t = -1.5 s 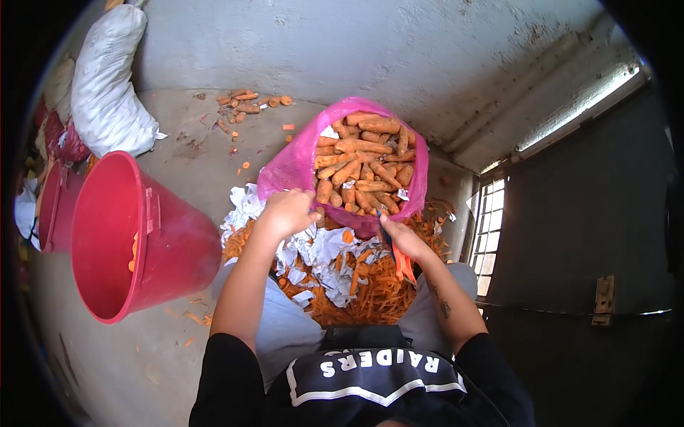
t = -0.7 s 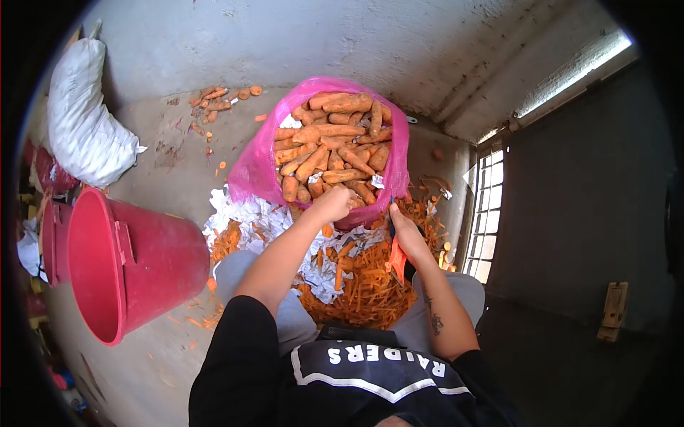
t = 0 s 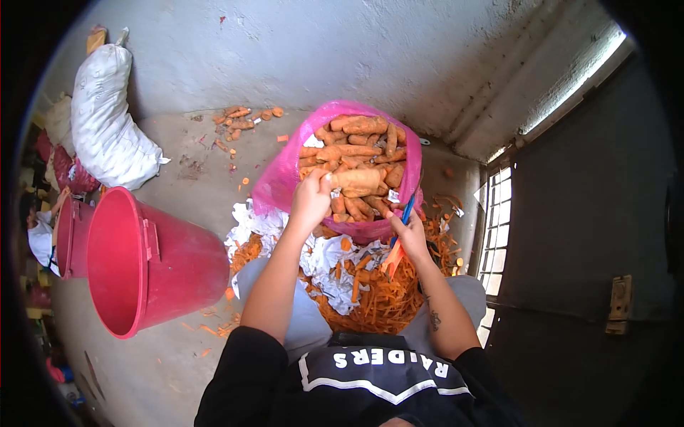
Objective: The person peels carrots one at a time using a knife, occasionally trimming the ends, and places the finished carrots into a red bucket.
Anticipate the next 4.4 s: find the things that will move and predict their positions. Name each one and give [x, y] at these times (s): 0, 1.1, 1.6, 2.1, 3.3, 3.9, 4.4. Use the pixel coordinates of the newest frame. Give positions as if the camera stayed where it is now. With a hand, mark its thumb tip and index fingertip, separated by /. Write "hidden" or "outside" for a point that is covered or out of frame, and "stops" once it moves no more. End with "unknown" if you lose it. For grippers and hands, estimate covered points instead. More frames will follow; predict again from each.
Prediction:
carrot: [352, 179] [325, 214] [337, 231] [330, 231] [318, 217] [360, 237] [365, 246]
blue-handled knife: [408, 208] [378, 220] [369, 232] [363, 229] [363, 184] [369, 188] [369, 188]
orange Y-shaped peeler: [393, 258] [376, 296] [377, 319] [374, 309] [370, 210] [372, 249] [369, 251]
left hand: [327, 175]/[326, 177] [319, 231]/[312, 207] [321, 242]/[321, 226] [317, 239]/[315, 224] [305, 197]/[326, 203] [349, 221]/[368, 223] [357, 218]/[376, 225]
right hand: [390, 212]/[391, 207] [376, 234]/[364, 246] [370, 253]/[363, 270] [361, 248]/[356, 264] [366, 161]/[377, 166] [384, 193]/[382, 210] [379, 189]/[382, 209]

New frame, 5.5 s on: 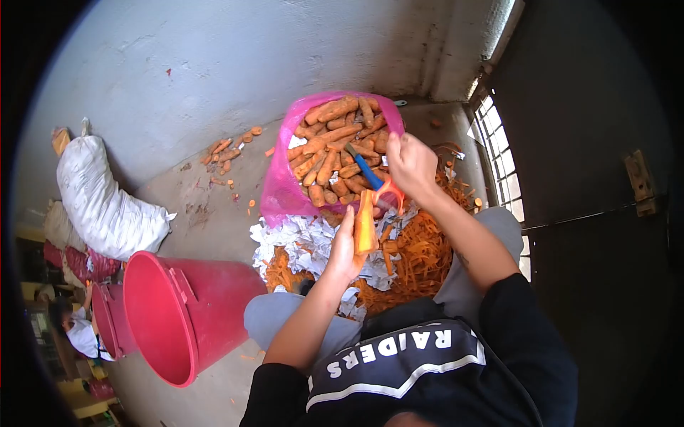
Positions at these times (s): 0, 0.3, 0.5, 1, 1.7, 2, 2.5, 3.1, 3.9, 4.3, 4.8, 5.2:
carrot: [366, 223] [366, 218] [370, 220] [363, 213] [385, 234] [363, 222] [377, 214] [372, 218] [368, 209] [390, 227] [374, 216] [376, 216]
orange Y-shaped peeler: [389, 192] [374, 225] [376, 224] [374, 219] [396, 179] [386, 219] [386, 221] [384, 213] [381, 220] [394, 189] [384, 226] [384, 225]
left hand: [351, 210]/[374, 209] [356, 204]/[374, 202] [357, 205]/[374, 202] [349, 203]/[366, 199] [371, 218]/[394, 220] [354, 206]/[370, 209] [363, 202]/[381, 203] [355, 202]/[377, 205] [352, 201]/[374, 199] [375, 214]/[400, 226] [357, 201]/[378, 200] [364, 203]/[385, 205]
right hand: [393, 136]/[399, 155] [368, 171]/[377, 185] [368, 170]/[376, 186] [370, 166]/[379, 184] [405, 129]/[413, 145] [379, 164]/[385, 181] [378, 167]/[388, 183] [382, 157]/[388, 175] [377, 165]/[385, 183] [397, 140]/[405, 156] [379, 171]/[385, 189] [377, 168]/[383, 184]

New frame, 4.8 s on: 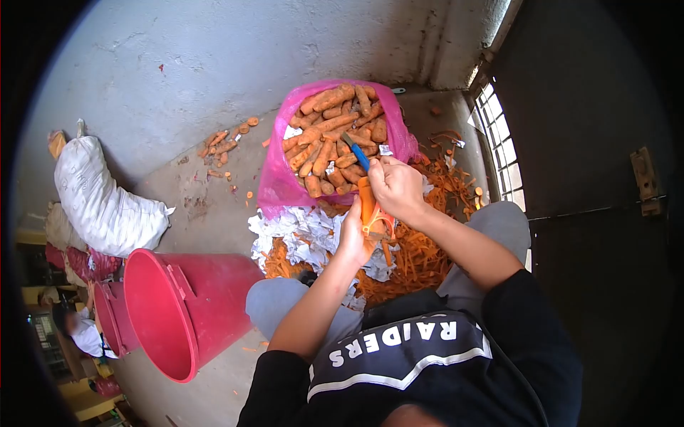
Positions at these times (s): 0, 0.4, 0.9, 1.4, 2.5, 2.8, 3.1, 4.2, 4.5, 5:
carrot: [370, 208] [371, 209] [370, 217] [378, 230] [372, 218] [377, 209] [382, 214] [378, 210] [377, 215] [371, 205]
orange Y-shaped peeler: [379, 220] [380, 218] [376, 217] [382, 222] [391, 198] [389, 217] [388, 215] [385, 215] [401, 164] [378, 217]
left hand: [352, 194]/[373, 191] [359, 196]/[381, 197] [355, 200]/[376, 204] [372, 210]/[389, 217] [359, 204]/[377, 206] [364, 195]/[384, 197] [368, 198]/[386, 202] [365, 199]/[385, 197] [363, 204]/[388, 204] [354, 196]/[372, 190]
right hand: [373, 163]/[380, 181] [371, 159]/[378, 176] [369, 160]/[377, 178] [361, 171]/[375, 188] [388, 143]/[394, 163] [384, 161]/[388, 179] [386, 154]/[392, 172] [378, 159]/[386, 177] [415, 112]/[415, 131] [375, 159]/[382, 176]

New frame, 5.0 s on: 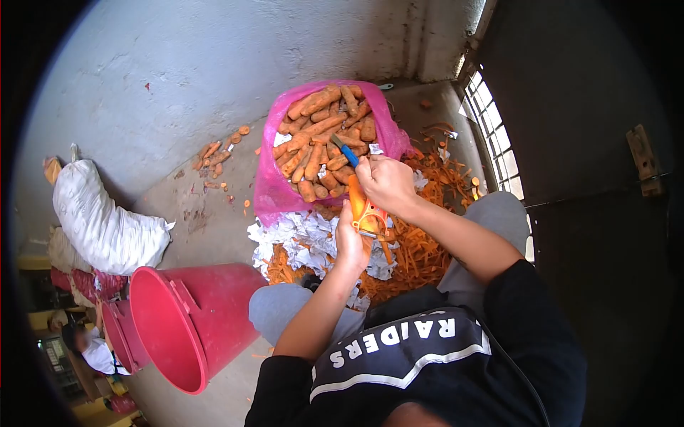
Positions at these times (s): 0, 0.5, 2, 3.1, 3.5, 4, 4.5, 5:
orange Y-shaped peeler: [369, 219] [369, 212] [384, 171] [374, 215] [372, 218] [391, 155] [371, 218] [383, 177]
left hand: [343, 200]/[362, 192] [343, 198]/[361, 194] [351, 205]/[374, 206] [343, 199]/[364, 196] [348, 197]/[372, 197] [348, 207]/[376, 215] [345, 197]/[371, 203] [345, 201]/[373, 203]
right hand: [360, 161]/[370, 177] [358, 154]/[367, 171] [386, 115]/[395, 137] [359, 157]/[370, 175] [359, 161]/[371, 178] [400, 107]/[406, 126] [362, 161]/[370, 178] [388, 121]/[392, 142]

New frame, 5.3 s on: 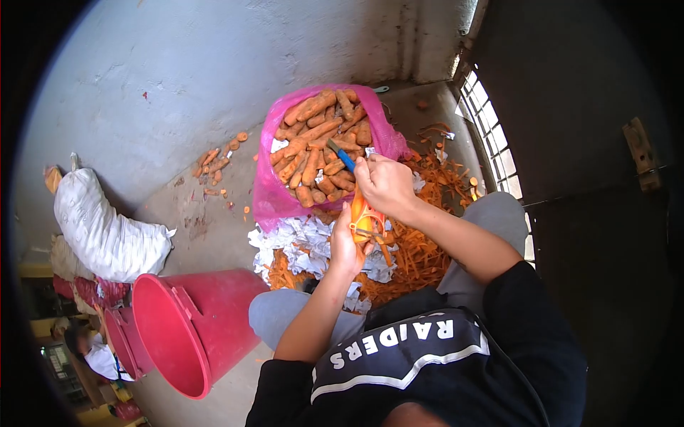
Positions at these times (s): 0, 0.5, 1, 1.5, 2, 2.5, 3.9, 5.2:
orange Y-shaped peeler: [368, 220] [378, 179] [393, 149] [371, 220] [389, 157] [370, 219] [371, 221] [376, 210]
left hand: [340, 203]/[366, 209] [340, 208]/[365, 201] [350, 211]/[377, 211] [343, 204]/[364, 201] [351, 210]/[374, 205] [347, 204]/[368, 202] [343, 208]/[362, 206] [354, 210]/[374, 210]
right hand: [359, 161]/[369, 179] [381, 121]/[389, 142] [407, 100]/[409, 118] [362, 162]/[372, 179] [404, 101]/[406, 121] [360, 160]/[371, 177] [361, 163]/[370, 180] [368, 152]/[376, 169]

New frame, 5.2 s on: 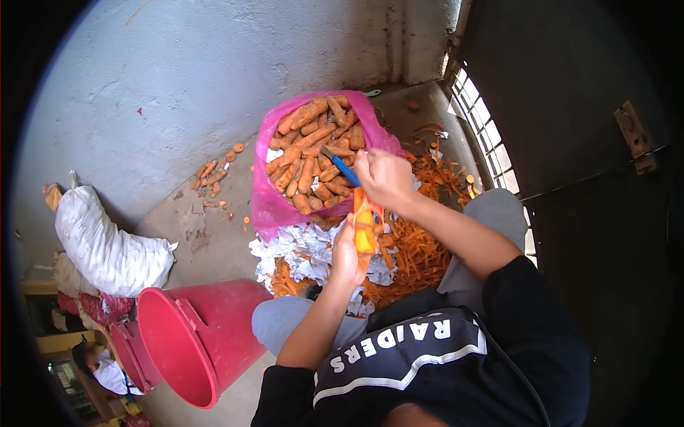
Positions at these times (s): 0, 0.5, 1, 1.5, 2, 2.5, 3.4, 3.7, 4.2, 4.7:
carrot: [364, 223] [357, 230] [356, 219] [370, 230] [355, 221] [354, 224] [358, 227] [347, 220] stops
orange Y-shaped peeler: [370, 213] [368, 193] [366, 227] [385, 150] [362, 227] [369, 180] [376, 157] [360, 225] [358, 227] [379, 169]
left hand: [349, 216]/[369, 214] [342, 221]/[360, 220] [339, 212]/[357, 210] [355, 220]/[377, 214] [338, 214]/[355, 208] [336, 213]/[360, 208] [343, 219]/[361, 209] [336, 216]/[353, 208] [336, 217]/[352, 209] [334, 215]/[357, 210]
right hand: [359, 157]/[368, 173] [365, 134]/[373, 155] [351, 172]/[363, 188] [401, 99]/[403, 119] [348, 172]/[360, 188] [374, 125]/[379, 146] [389, 106]/[391, 127] [344, 168]/[358, 184] [341, 175]/[353, 189] [381, 120]/[380, 142]

